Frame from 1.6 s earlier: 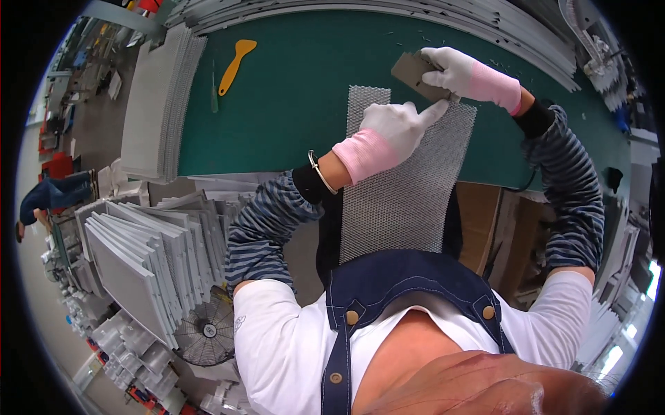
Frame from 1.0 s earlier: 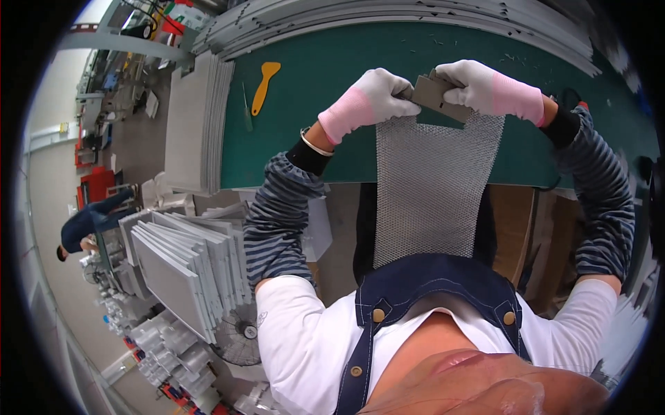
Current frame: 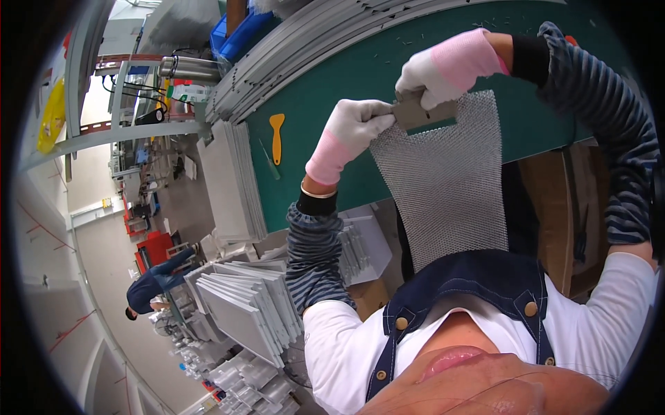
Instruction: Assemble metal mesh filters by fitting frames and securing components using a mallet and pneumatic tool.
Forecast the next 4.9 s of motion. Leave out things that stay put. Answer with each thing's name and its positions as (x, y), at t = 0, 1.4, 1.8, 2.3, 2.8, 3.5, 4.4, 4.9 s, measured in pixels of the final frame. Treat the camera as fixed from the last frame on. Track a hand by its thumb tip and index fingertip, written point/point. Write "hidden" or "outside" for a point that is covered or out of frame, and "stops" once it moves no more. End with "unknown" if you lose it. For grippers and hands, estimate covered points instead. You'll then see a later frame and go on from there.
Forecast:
metal mesh sheet: (449, 185) (439, 178) (432, 182) (429, 183) (442, 178) (451, 195) (441, 221) (453, 224)
gray latch plate: (425, 111) (418, 105) (418, 112) (420, 108) (429, 111) (446, 118) (453, 154) (457, 140)
aluminum frame strip: hidden hidden hidden hidden (342, 2) (331, 119) (348, 156) (326, 128)
left hand: (390, 121)/(393, 112) (366, 116)/(381, 114) (369, 119)/(381, 113) (375, 124)/(382, 111) (374, 130)/(381, 115) (379, 139)/(374, 105) (366, 166)/(357, 130) (387, 151)/(373, 125)
right hand: (427, 106)/(416, 102) (459, 93)/(415, 83) (436, 26)/(417, 16) outside outside (470, 68)/(449, 72) (523, 119)/(496, 109) (479, 134)/(446, 98)

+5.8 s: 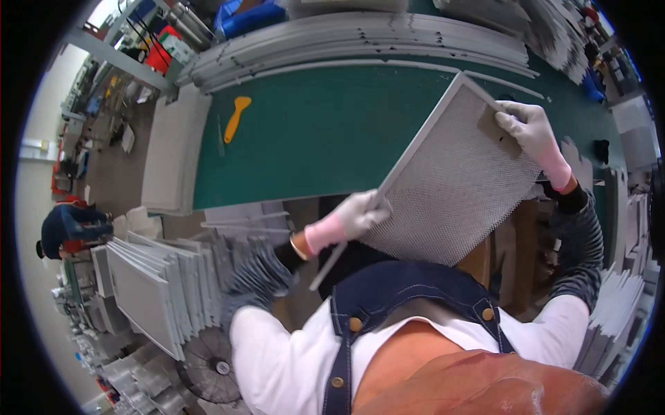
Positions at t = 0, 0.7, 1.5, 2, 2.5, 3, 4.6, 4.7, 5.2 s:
metal mesh sheet: (447, 187) (198, 58) (315, 25) (380, 230) (370, 234) (377, 244) (343, 105) (366, 125) (429, 212)
gray latch plate: (498, 131) hidden (137, 23) (301, 228) (308, 238) (299, 254) hidden hidden (514, 213)
aluminum frame strip: (416, 142) (120, 125) (224, 101) (337, 165) (376, 171) (392, 183) (446, 101) (458, 129) (408, 156)
left hand: (392, 208)/(398, 188) (131, 132)/(158, 105) (294, 121)/(312, 117) (314, 177)/(309, 162) (364, 189)/(357, 181) (380, 198)/(368, 191) (277, 98)/(276, 102) (295, 113)/(284, 97) (364, 170)/(353, 162)
right hand: (497, 111)/(491, 105) outside outside (381, 178)/(382, 175) (376, 188)/(374, 179) (411, 199)/(404, 189) (425, 149)/(426, 131) (406, 202)/(403, 168) (441, 161)/(451, 161)

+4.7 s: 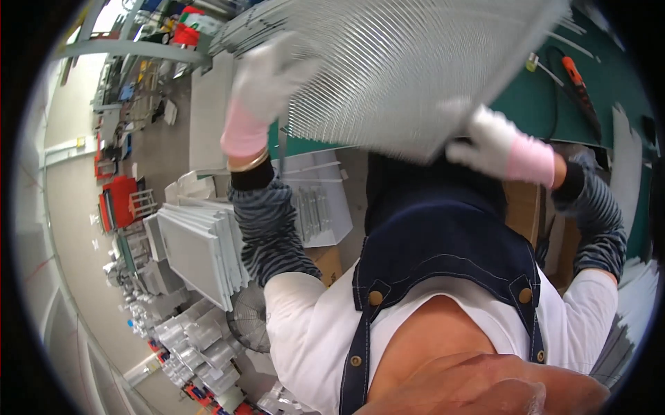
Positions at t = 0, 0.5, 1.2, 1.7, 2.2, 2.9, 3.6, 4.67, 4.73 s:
metal mesh sheet: (405, 67) (477, 161) (468, 154) (458, 151) (452, 94) (425, 86) (420, 150) (432, 149) (426, 148)
gray latch plate: hidden (565, 173) hidden hidden hidden (420, 178) hidden hidden hidden
aluminum frame strip: (504, 73) (454, 101) (419, 99) (398, 99) (431, 40) (355, 136) (353, 182) (366, 179) (361, 180)
left hand: (325, 60)/(312, 47) (407, 115)/(396, 107) (409, 111)/(410, 103) (380, 103)/(377, 80) (362, 57)/(362, 41) (349, 10)/(327, 27) (446, 86)/(458, 66) (457, 85)/(448, 73) (449, 80)/(440, 68)
right hand: (454, 149)/(450, 113) (489, 107)/(500, 109) (428, 105)/(438, 108) (415, 116)/(420, 105) (500, 119)/(488, 103) (496, 14)/(474, 6) (509, 60)/(478, 23) (496, 74)/(506, 47) (487, 67)/(490, 46)

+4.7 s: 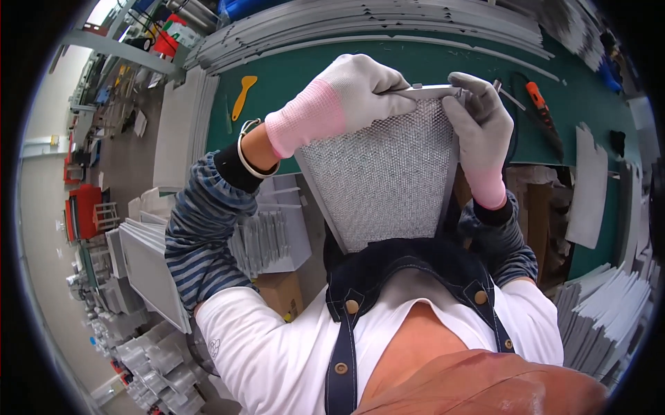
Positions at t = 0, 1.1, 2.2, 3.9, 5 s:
metal mesh sheet: (384, 174) (424, 147) (327, 60) (322, 48) (312, 50)
gray latch plate: hidden (401, 222) (268, 53) (270, 38) (257, 43)
aluminum frame strip: (320, 203) (377, 137) (315, 35) (320, 27) (305, 27)
small mallet: (519, 105) (519, 105) hidden (473, 5) (481, 113)
left hand: (411, 109)/(404, 98) (360, 214)/(362, 216) (438, 96)/(431, 59) (428, 63)/(407, 60) (427, 70)/(414, 53)
right hand: (449, 97)/(454, 77) (500, 96)/(486, 83) (460, 78)/(446, 66) (463, 40)/(464, 37) unknown

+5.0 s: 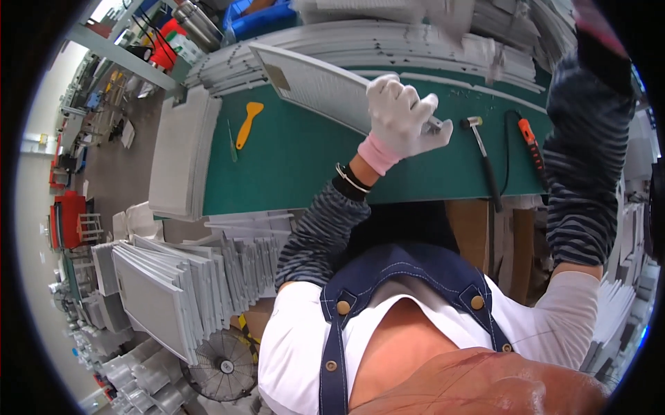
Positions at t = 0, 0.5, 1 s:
aluminum frame strip: (327, 66) (323, 64) (321, 53)
left hand: (439, 120)/(431, 104) (444, 116)/(445, 102) (451, 123)/(447, 104)

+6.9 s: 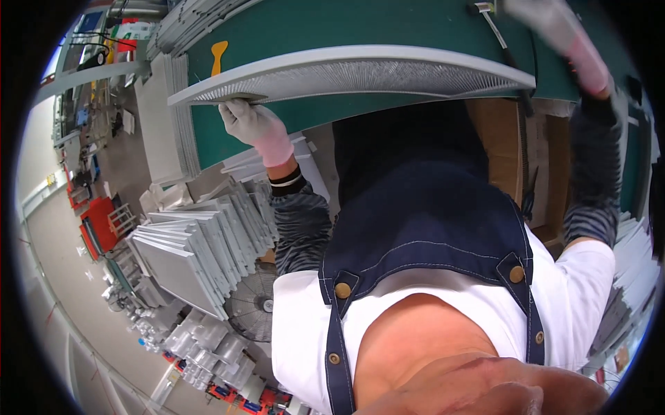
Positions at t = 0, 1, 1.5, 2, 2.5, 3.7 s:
metal mesh sheet: (359, 78) (345, 63) (292, 84) (294, 83) (170, 223) hidden
gray latch plate: (244, 98) (254, 95) (204, 115) (206, 105) hidden hidden
aluminum frame strip: (359, 53) (339, 36) (353, 67) (363, 81) (207, 217) hidden
left hand: (222, 102)/(233, 88) (243, 104)/(250, 94) (229, 140)/(239, 136) (280, 125)/(290, 110) (160, 274)/(153, 267) (180, 86)/(153, 89)
right hand: outside (448, 70)/(442, 56) (367, 193)/(358, 169) (366, 204)/(364, 193) (330, 172)/(303, 163) outside

